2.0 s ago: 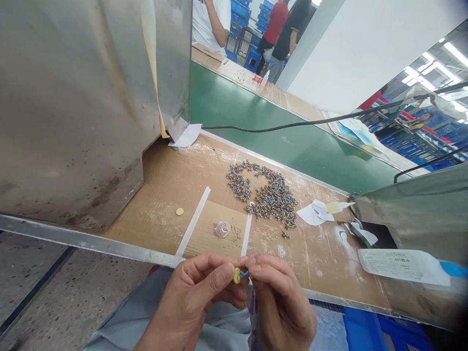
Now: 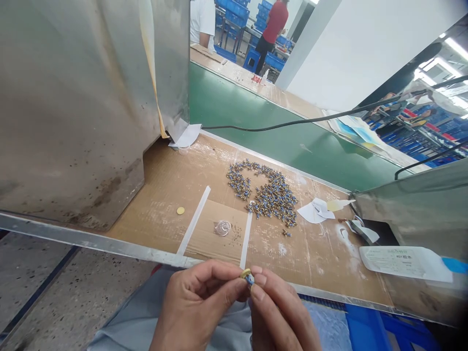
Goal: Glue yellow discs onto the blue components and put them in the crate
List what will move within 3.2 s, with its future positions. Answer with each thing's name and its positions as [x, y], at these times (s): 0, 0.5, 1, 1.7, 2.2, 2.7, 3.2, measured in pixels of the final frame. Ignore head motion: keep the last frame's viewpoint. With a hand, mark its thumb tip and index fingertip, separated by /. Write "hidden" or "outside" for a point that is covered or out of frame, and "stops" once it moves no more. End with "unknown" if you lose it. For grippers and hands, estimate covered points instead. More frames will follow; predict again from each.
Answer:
small yellow disc: [246, 272] [243, 271] [238, 266] [246, 276] [246, 272] [255, 289] [268, 296]
small blue and gold component: [250, 280] [245, 277] [240, 275] [249, 292] [249, 284] [252, 280] [264, 286]
left hand: [257, 282]/[248, 284] [242, 277]/[242, 286] [236, 274]/[233, 284] [243, 278]/[242, 291] [247, 277]/[243, 287] [260, 288]/[259, 305] [272, 295]/[266, 307]

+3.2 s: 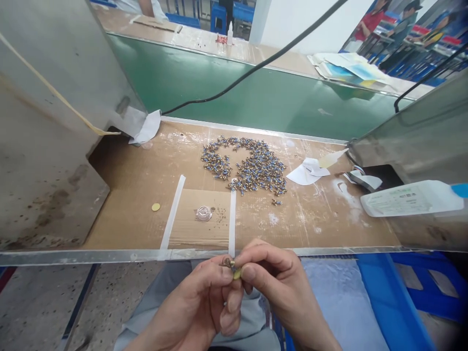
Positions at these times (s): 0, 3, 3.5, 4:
right hand: [240, 269]/[234, 270] [303, 259]/[303, 260] unknown

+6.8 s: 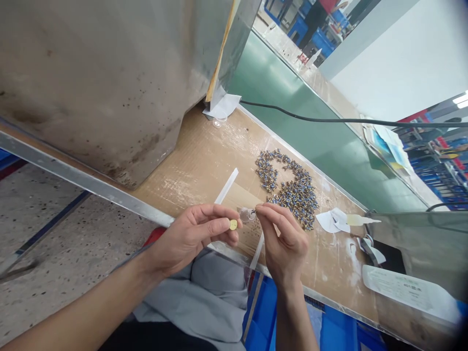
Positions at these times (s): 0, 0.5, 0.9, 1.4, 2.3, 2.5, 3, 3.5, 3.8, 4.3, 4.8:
small yellow disc: [233, 224] [233, 225] [232, 225] [233, 224] [233, 224] [233, 224] [260, 250] [265, 255] [267, 260] [270, 258] [272, 263]
small blue and gold component: [253, 211] [253, 212] [257, 211] [255, 209] [255, 207] [263, 205] [272, 254] [289, 259] [290, 264] [287, 264] [278, 267]
left hand: [234, 224]/[237, 221] [233, 222]/[238, 220] [234, 222]/[237, 219] [234, 222]/[238, 218] [234, 221]/[238, 217] [233, 223]/[237, 217] [260, 251]/[259, 243] [270, 258]/[266, 248] [272, 267]/[270, 253] [278, 260]/[270, 251] [276, 258]/[273, 258]
right hand: [263, 215]/[254, 212] [261, 216]/[254, 214] [267, 214]/[260, 211] [266, 211]/[257, 207] [266, 209]/[258, 206] [273, 210]/[267, 205] [278, 255]/[281, 254] [298, 262]/[295, 255] [298, 267]/[302, 262] [293, 268]/[299, 265] [284, 268]/[288, 269]

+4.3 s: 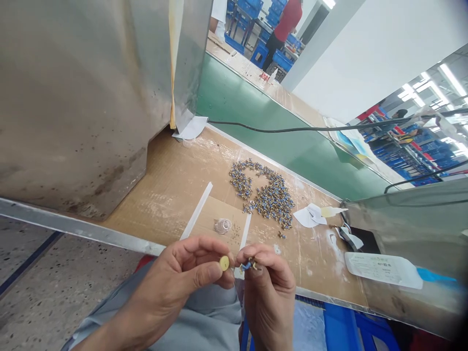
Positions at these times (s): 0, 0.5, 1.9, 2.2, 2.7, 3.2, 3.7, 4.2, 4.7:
small yellow disc: [224, 262] [226, 267] [226, 266] [227, 266] [233, 258] [236, 256] [235, 256] [232, 251] [239, 264]
small blue and gold component: [248, 265] [240, 270] [234, 266] [233, 268] [236, 262] [239, 261] [237, 264] [233, 260] [241, 278]
left hand: [231, 263]/[231, 256] [231, 262]/[235, 263] [232, 264]/[231, 261] [235, 263]/[232, 263] [239, 257]/[232, 255] [244, 264]/[238, 258] [237, 262]/[235, 263] [237, 257]/[235, 256] [233, 269]/[240, 274]
right hand: [254, 268]/[257, 264] [248, 270]/[246, 270] [245, 269]/[241, 268] [245, 276]/[240, 271] [244, 276]/[244, 271] [244, 276]/[243, 269] [239, 280]/[237, 276] [240, 277]/[240, 271] [245, 270]/[246, 269]

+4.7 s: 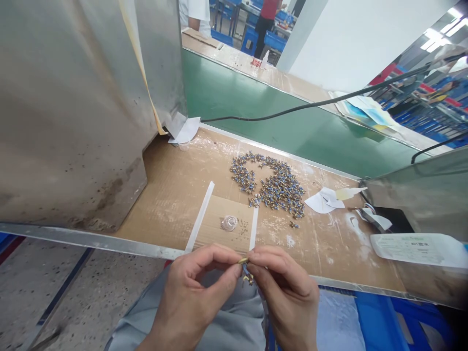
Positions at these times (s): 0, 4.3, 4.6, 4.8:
right hand: [251, 265]/[250, 265] [317, 193]/[322, 194] [337, 201]/[331, 199] [278, 230]/[271, 230]

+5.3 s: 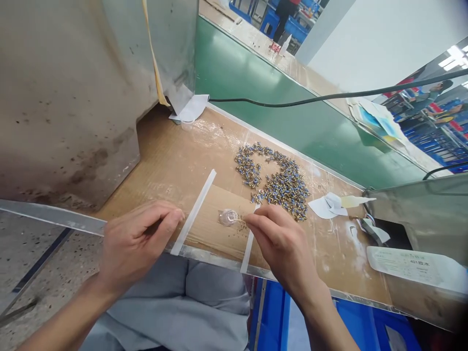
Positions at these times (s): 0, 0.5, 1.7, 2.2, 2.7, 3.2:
right hand: [253, 221]/[245, 223] [252, 214]/[243, 218] [248, 212]/[242, 215] [250, 212]/[243, 214] stops

